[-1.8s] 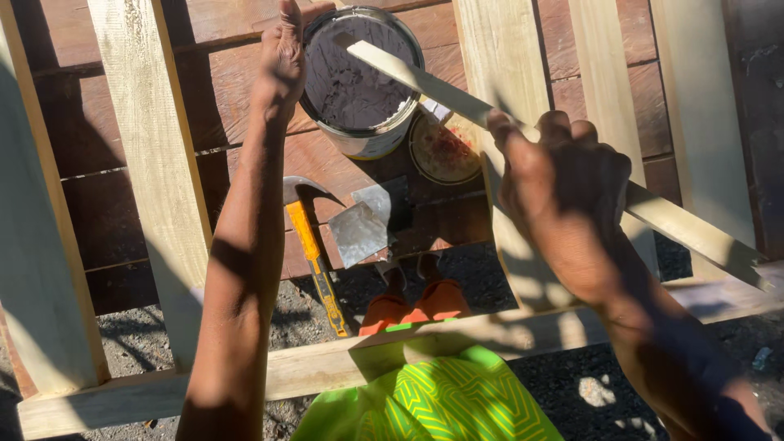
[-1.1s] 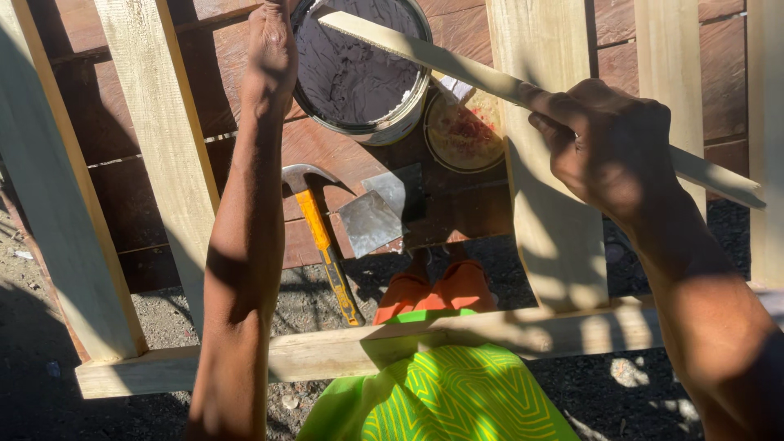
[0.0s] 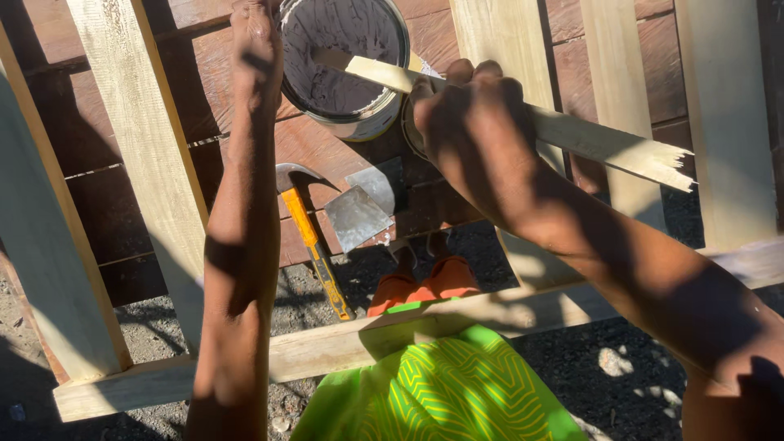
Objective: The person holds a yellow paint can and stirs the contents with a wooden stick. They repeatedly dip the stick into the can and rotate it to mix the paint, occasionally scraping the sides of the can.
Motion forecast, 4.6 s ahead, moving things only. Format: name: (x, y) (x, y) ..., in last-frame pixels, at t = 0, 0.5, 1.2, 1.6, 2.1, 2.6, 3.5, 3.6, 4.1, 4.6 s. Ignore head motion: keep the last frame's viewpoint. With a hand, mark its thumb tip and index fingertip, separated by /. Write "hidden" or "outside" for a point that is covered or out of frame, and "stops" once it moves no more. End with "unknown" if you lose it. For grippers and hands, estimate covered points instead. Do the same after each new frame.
yellow paint can: (344, 64) (349, 57) (345, 70) (361, 62) (350, 56) (358, 54) (358, 60) (353, 54) (346, 61) (354, 44)
long wooden stirring stick with splintered end: (496, 113) (527, 117) (535, 96) (550, 82) (540, 98) (529, 172) (441, 196) (436, 189) (446, 235) (435, 181)
left hand: outside/(296, 5) (251, 39)/outside outside outside/(299, 2) outside/(291, 3) outside (235, 4)/outside (231, 6)/outside (211, 10)/outside outside
right hand: (459, 85)/(481, 91) (484, 111)/(471, 79) (514, 101)/(502, 73) (546, 87)/(516, 64) (532, 140)/(492, 82) (517, 187)/(485, 146) (420, 188)/(427, 161) (411, 181)/(421, 152) (437, 237)/(429, 198) (427, 213)/(425, 163)

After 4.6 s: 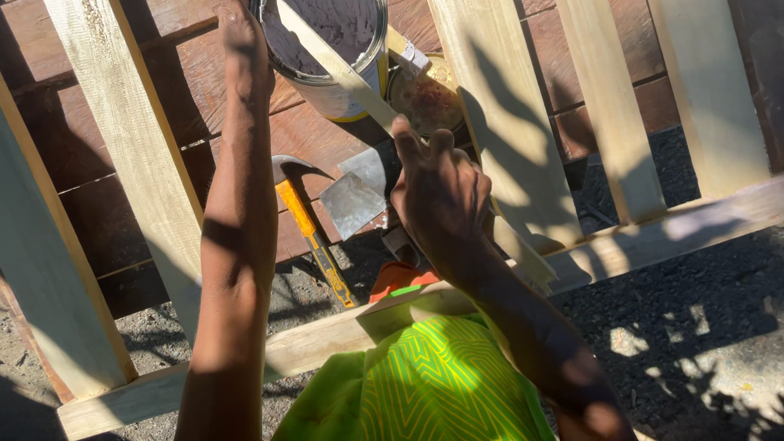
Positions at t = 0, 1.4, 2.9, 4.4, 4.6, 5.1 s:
yellow paint can: (325, 47) (329, 59) (331, 64) (300, 80) (296, 94) (286, 84)
long wooden stirring stick with splintered end: (410, 137) (421, 115) (418, 92) (486, 79) (490, 93) (474, 102)
left hand: outside (244, 7)/(278, 3) (264, 6)/(293, 1) (252, 85)/(229, 58) (232, 66)/(226, 39) (192, 10)/(228, 37)
right hand: (407, 170)/(399, 120) (397, 114)/(381, 86) (371, 135)/(351, 85) (424, 76)/(417, 62) (418, 95)/(413, 87) (422, 108)/(432, 74)

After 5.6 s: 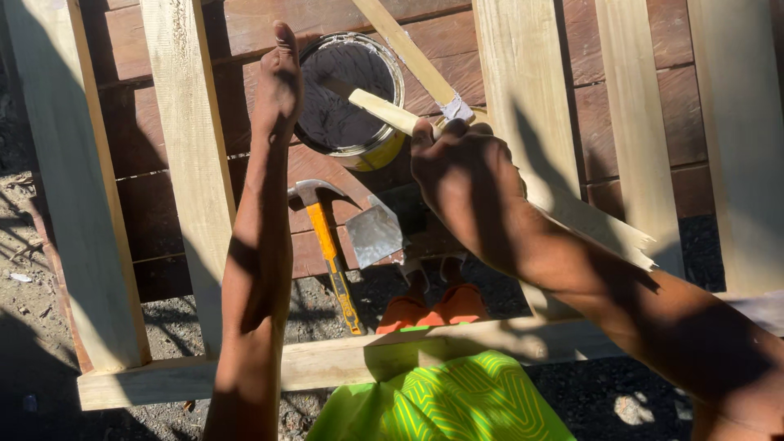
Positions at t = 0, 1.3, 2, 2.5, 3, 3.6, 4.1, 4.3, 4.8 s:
yellow paint can: (347, 100) (350, 102) (354, 85) (348, 110) (363, 113) (352, 105) (357, 109) (347, 102) (352, 83)
long wooden stirring stick with splintered end: (478, 163) (503, 133) (511, 132) (500, 166) (439, 165) (442, 147) (493, 139) (524, 136) (533, 129)
left hand: (281, 44)/(312, 44) (253, 60)/(310, 41) (267, 51)/(316, 29) (268, 58)/(316, 46) (295, 55)/(343, 54) (290, 49)/(335, 41) (286, 100)/(300, 83) (277, 84)/(294, 69) (276, 29)/(297, 28)
right hand: (439, 164)/(432, 140) (458, 141)/(443, 112) (431, 121)/(428, 112) (469, 143)/(424, 129) (397, 161)/(388, 145) (394, 141)/(389, 138) (439, 135)/(422, 158) (507, 157)/(505, 143) (526, 150)/(475, 92)

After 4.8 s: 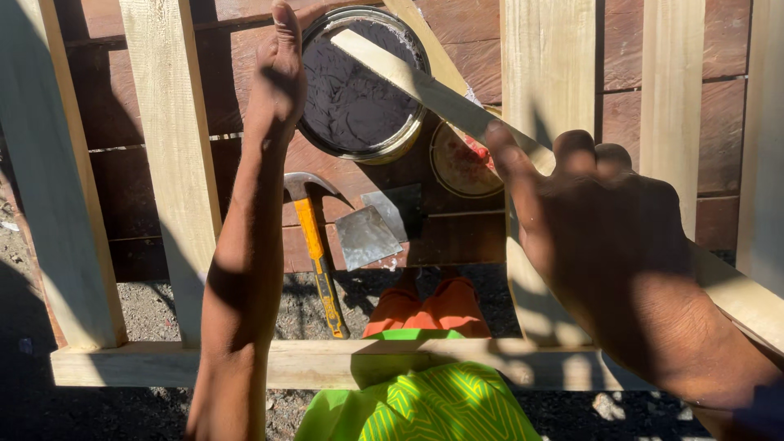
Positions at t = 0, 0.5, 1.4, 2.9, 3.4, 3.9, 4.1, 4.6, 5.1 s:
yellow paint can: (361, 83) (369, 92) (377, 81) (384, 119) (378, 131) (375, 128) (381, 134) (387, 111) (389, 88)
long wooden stirring stick with splintered end: (564, 178) (517, 175) (464, 183) (496, 267) (552, 268) (540, 218) (507, 211) (551, 260) (562, 257)
left hand: (278, 21)/(304, 15) (288, 28)/(323, 23) (311, 13)/(325, 28) (305, 40)/(340, 39) (287, 49)/(331, 41) (269, 45)/(327, 32) (275, 57)/(333, 44) (261, 26)/(339, 5) (277, 17)/(347, 0)
right hand: (552, 198)/(501, 127) (451, 159)/(427, 112) (413, 159)/(423, 154) (459, 254)/(459, 247) (481, 247)/(499, 246) (469, 202)/(495, 185) (447, 201)/(464, 184) (542, 230)/(545, 207) (525, 255)/(518, 217)

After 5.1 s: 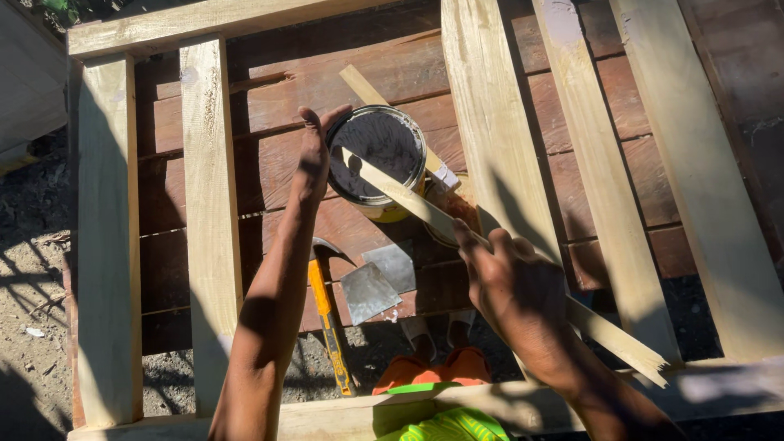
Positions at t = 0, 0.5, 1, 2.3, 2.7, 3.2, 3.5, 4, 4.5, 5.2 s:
yellow paint can: (377, 163) (381, 155) (381, 148) (371, 208) (364, 224) (377, 223) (371, 229) (382, 238) (376, 237) (382, 228)
long wooden stirring stick with splintered end: (496, 260) (489, 246) (483, 236) (481, 290) (484, 311) (527, 342) (524, 323) (522, 327) (533, 377) (544, 369)
left hand: (303, 114)/(351, 109) (306, 108)/(354, 105) (308, 111)/(353, 101) (317, 204)/(327, 173) (357, 206)/(374, 198) (375, 226)/(395, 214) (379, 233)/(393, 217) (401, 252)/(411, 253) (404, 273)/(410, 262) (400, 243)/(404, 239)
right hand: (473, 265)/(459, 227) (464, 256)/(448, 210) (445, 221)/(444, 194) (436, 286)/(416, 256) (455, 318)/(422, 274) (518, 335)/(475, 291) (491, 310)/(462, 278) (451, 299)/(452, 287) (515, 388)/(473, 339) (520, 372)/(484, 330)

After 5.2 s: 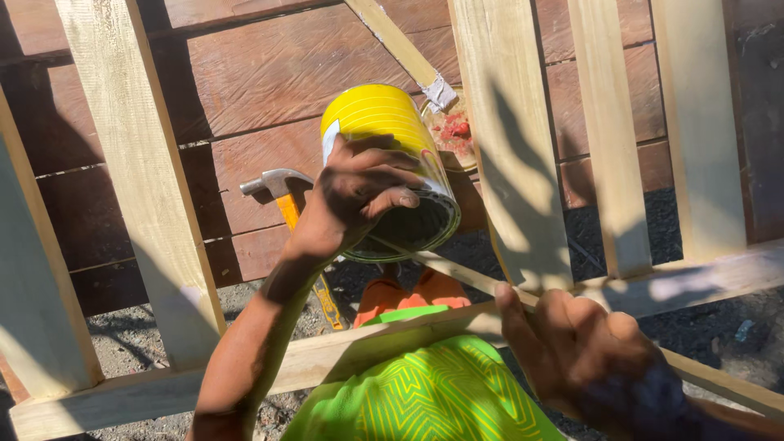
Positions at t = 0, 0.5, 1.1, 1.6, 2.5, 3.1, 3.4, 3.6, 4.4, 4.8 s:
yellow paint can: (387, 172) (392, 172) (389, 175) (386, 172) (387, 180) (375, 170) (393, 173) (399, 178) (397, 170) (405, 159)
long wooden stirring stick with splintered end: (576, 318) (573, 305) (572, 272) (592, 292) (586, 304) (598, 268) (611, 303) (622, 307) (674, 282) (640, 239)
left hand: (412, 190)/(416, 184) (403, 188)/(411, 183) (423, 179)/(427, 173) (431, 198)/(443, 187) (430, 187)/(438, 180) (436, 172)/(440, 164) (467, 194)/(471, 183) (475, 194)/(474, 179) (477, 209)/(476, 193) (485, 208)/(493, 186)
right hand: (545, 319)/(512, 283) (520, 293)/(489, 259) (492, 248)/(470, 218) (535, 291)/(499, 253) (563, 317)/(516, 272) (550, 271)/(508, 232) (609, 325)/(569, 279) (623, 341)/(577, 292) (739, 326)/(674, 293) (687, 265)/(624, 242)

